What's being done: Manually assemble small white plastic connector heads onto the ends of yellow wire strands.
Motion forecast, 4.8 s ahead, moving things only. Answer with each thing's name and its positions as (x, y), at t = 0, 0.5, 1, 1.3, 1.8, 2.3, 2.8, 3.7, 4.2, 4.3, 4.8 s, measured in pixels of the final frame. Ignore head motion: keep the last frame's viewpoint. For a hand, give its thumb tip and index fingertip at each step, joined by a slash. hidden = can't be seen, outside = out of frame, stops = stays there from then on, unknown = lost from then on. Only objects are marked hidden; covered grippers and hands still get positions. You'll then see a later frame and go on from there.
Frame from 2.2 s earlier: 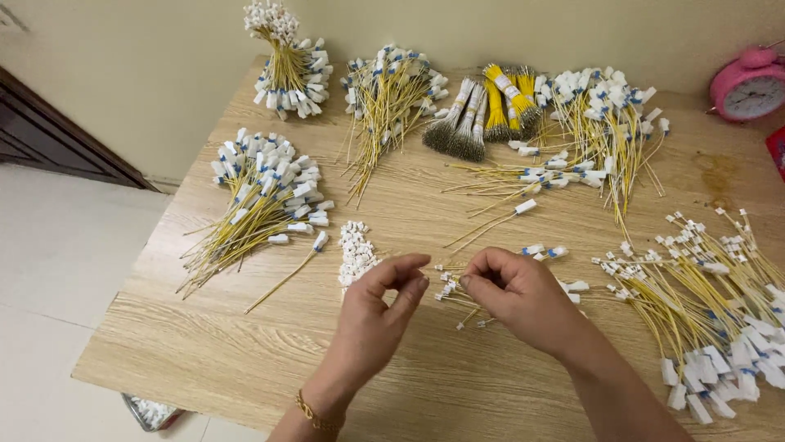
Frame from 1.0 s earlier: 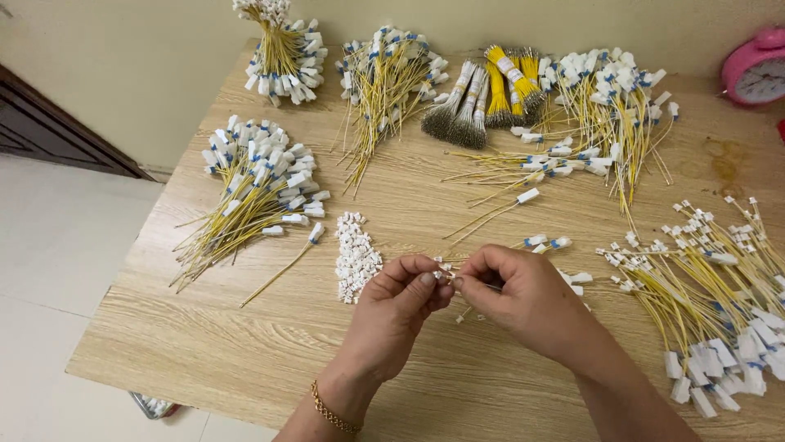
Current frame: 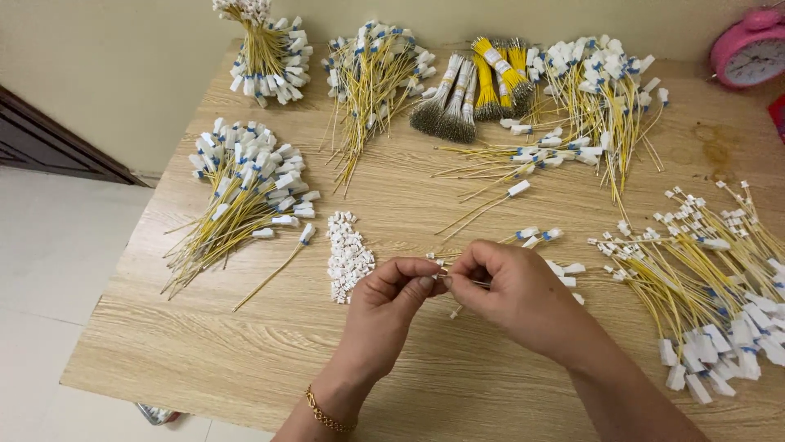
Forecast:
yellow wire with white and blue end: (486, 206) (486, 206) (501, 204) (498, 245) (479, 255) (454, 263) (459, 265) (470, 252) (478, 248) (479, 247) (475, 257)
small white connector head: (437, 277) (454, 271) hidden hidden hidden hidden hidden hidden hidden hidden hidden
left hand: (431, 282)/(438, 273) (441, 283)/(448, 273) (456, 276)/(454, 243) (474, 269)/(471, 262) (427, 280)/(428, 286) (421, 275)/(424, 271) (418, 270)/(423, 266) (359, 225)/(360, 219) (366, 231)/(372, 223) (366, 231)/(369, 220) (394, 239)/(391, 236)
right hand: (455, 288)/(461, 294) (475, 261)/(477, 264) (516, 206)/(516, 209) (509, 269)/(498, 264) (480, 262)/(472, 248) (443, 268)/(439, 268) (444, 273)/(442, 275) (461, 262)/(456, 265) (463, 256)/(458, 256) (461, 255)/(457, 255) (458, 264)/(456, 267)

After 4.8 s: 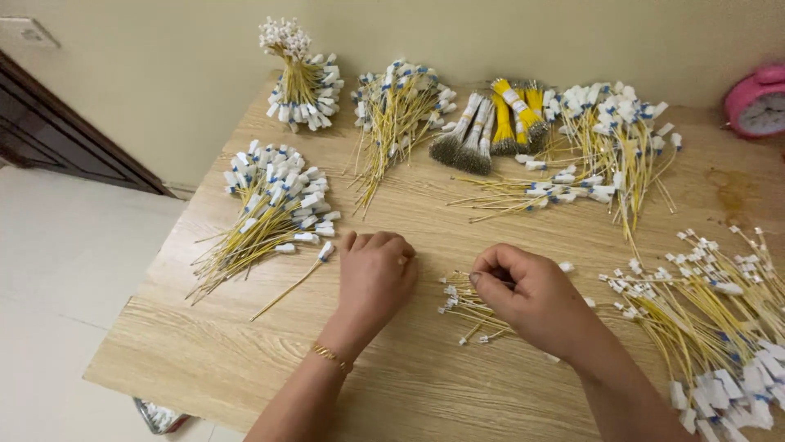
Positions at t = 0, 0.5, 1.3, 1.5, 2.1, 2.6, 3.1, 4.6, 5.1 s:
yellow wire with white and blue end: (495, 279) (490, 283) (495, 287) (495, 286) (495, 288) (494, 291) (510, 293) hidden hidden
yellow wire with white and blue end: (507, 211) (507, 211) (507, 211) (507, 211) (507, 211) (507, 211) (507, 211) (499, 272) (476, 273)
small white connector head: hidden (453, 281) (453, 283) (454, 284) (460, 287) (461, 286) (474, 290) hidden hidden
left hand: (414, 259)/(411, 256) (452, 287)/(450, 273) (444, 287)/(452, 276) (446, 288)/(454, 278) (449, 291)/(457, 282) (449, 291)/(455, 284) (446, 294)/(457, 287) (441, 289)/(441, 294) (438, 284)/(439, 283)
right hand: (478, 286)/(475, 289) (476, 291)/(481, 299) (480, 295)/(480, 303) (480, 294)/(477, 302) (476, 295)/(479, 303) (470, 297)/(473, 302) (497, 297)/(498, 300) (518, 284)/(510, 260) (459, 279)/(453, 278)

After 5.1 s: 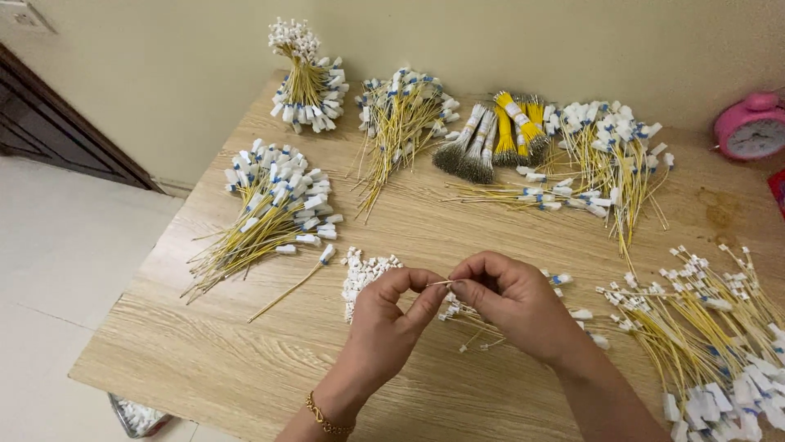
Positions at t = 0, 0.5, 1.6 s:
left hand: (440, 293)/(441, 292) (436, 287)/(443, 280) (400, 268)/(395, 264)

